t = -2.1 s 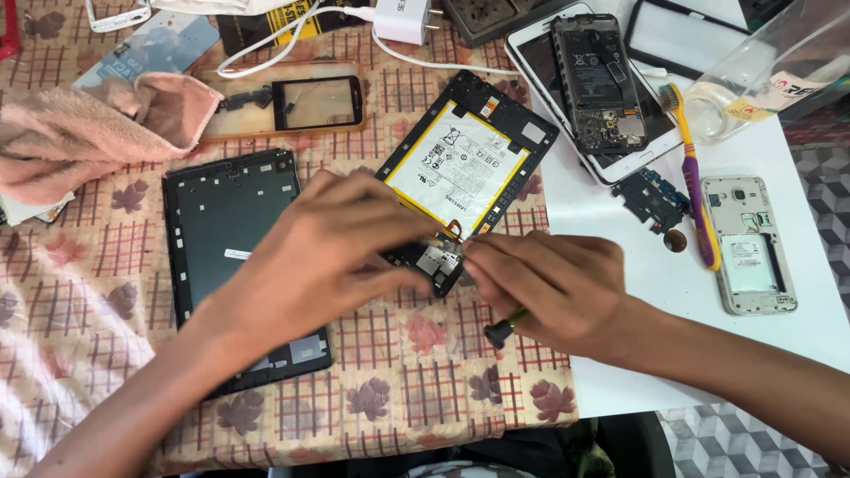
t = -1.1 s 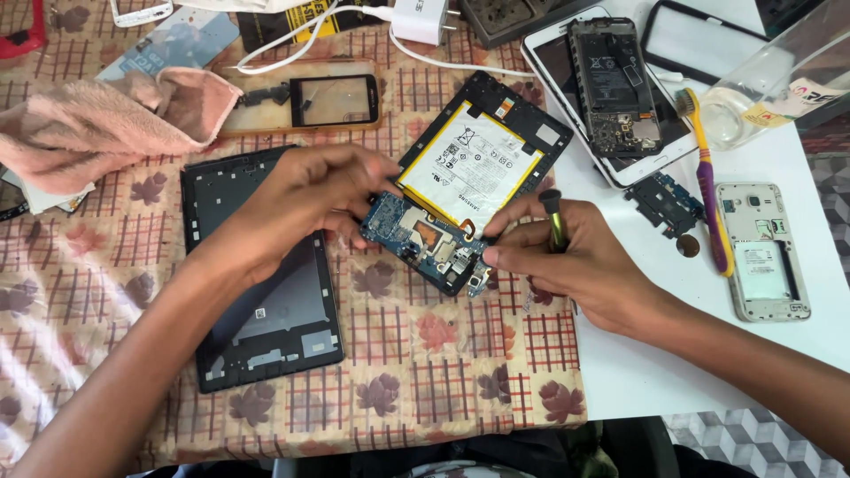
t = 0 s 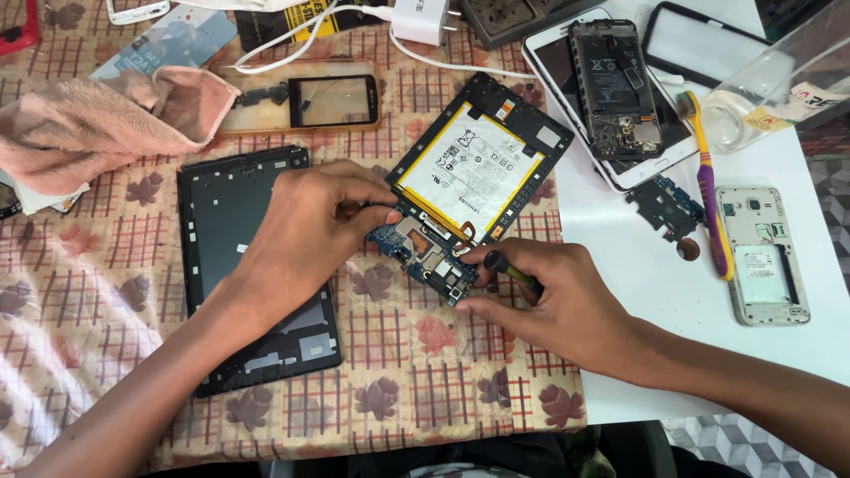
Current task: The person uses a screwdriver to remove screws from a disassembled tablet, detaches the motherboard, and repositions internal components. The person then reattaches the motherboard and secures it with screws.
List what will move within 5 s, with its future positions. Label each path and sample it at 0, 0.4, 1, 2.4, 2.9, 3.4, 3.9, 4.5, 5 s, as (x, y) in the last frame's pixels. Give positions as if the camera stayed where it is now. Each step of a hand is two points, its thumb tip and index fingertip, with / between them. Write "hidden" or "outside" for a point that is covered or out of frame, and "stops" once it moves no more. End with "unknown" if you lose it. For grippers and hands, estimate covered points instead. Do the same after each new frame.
blue motherboard: (422, 255) (426, 252) (426, 248) (417, 245) (407, 230) (409, 231) (411, 235) stops
green and black screwdriver: (519, 278) (517, 280) (517, 277) (518, 286) (532, 293) (546, 279) (587, 259) (554, 278) (563, 277)
left hand: (384, 215)/(394, 197) (387, 211)/(396, 196) (391, 206)/(400, 192) (407, 236)/(411, 203) (409, 291)/(444, 289) (410, 285)/(443, 285) (426, 295)/(443, 289) (417, 282)/(446, 286) (438, 309)/(448, 285)
right hand: (469, 311)/(466, 262) (466, 309)/(465, 257) (467, 302)/(469, 252) (495, 289)/(469, 259) (523, 281)/(485, 244) (540, 259)/(494, 234) (579, 243)/(539, 248) (530, 272)/(510, 275) (544, 266)/(518, 267)

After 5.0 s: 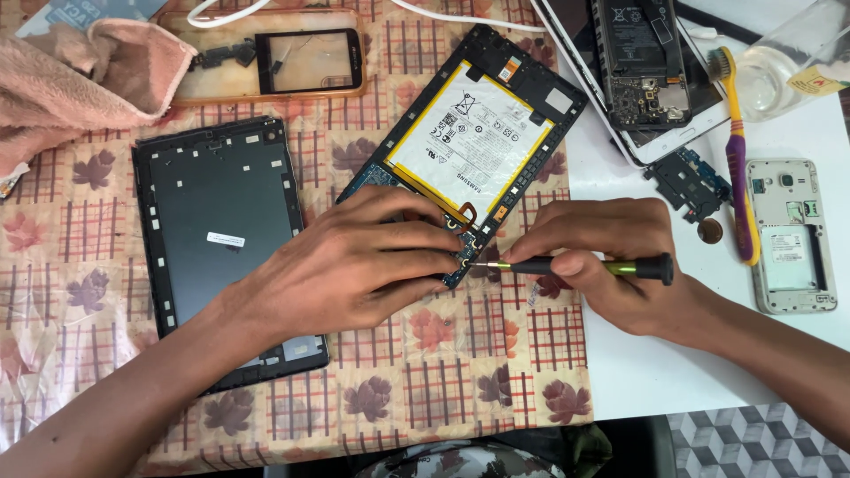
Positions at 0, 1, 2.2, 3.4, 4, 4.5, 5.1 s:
opened tablet with white battery: (462, 150) (462, 150) (465, 149) (464, 168) (465, 169) (463, 168) (471, 168)
blue motherboard: (406, 219) (419, 230) (402, 206) (386, 194) stops
green and black screwdriver: (575, 267) (577, 245) (545, 244) (567, 224) stops
left hand: (434, 299)/(445, 272) (435, 296)/(441, 269) (367, 247)/(406, 237) (392, 271)/(393, 212) (389, 280)/(393, 226) (387, 281)/(395, 230) (397, 257)/(396, 224)
right hand: (554, 257)/(522, 254) (549, 220)/(526, 225) (508, 262)/(506, 234) (510, 242)/(531, 182) (505, 249)/(527, 185) stops

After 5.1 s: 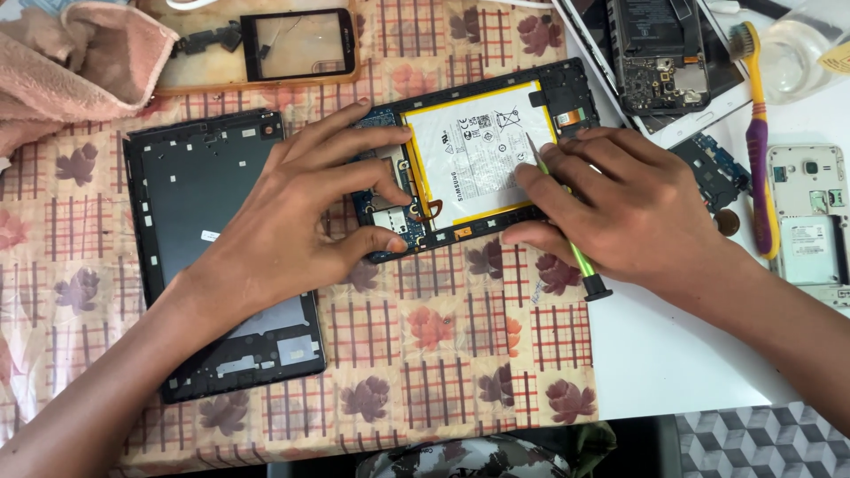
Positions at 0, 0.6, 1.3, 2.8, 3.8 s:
green and black screwdriver: (567, 222) (584, 213) (582, 213) (578, 214) (586, 211)
left hand: (394, 252)/(393, 218) (396, 254)/(406, 205) (398, 243)/(384, 138) (390, 272)/(384, 147) (410, 283)/(405, 165)
right hand: (505, 244)/(534, 177) (518, 212)/(542, 168) (515, 207)/(540, 164) (512, 217)/(539, 169) (518, 203)/(544, 163)

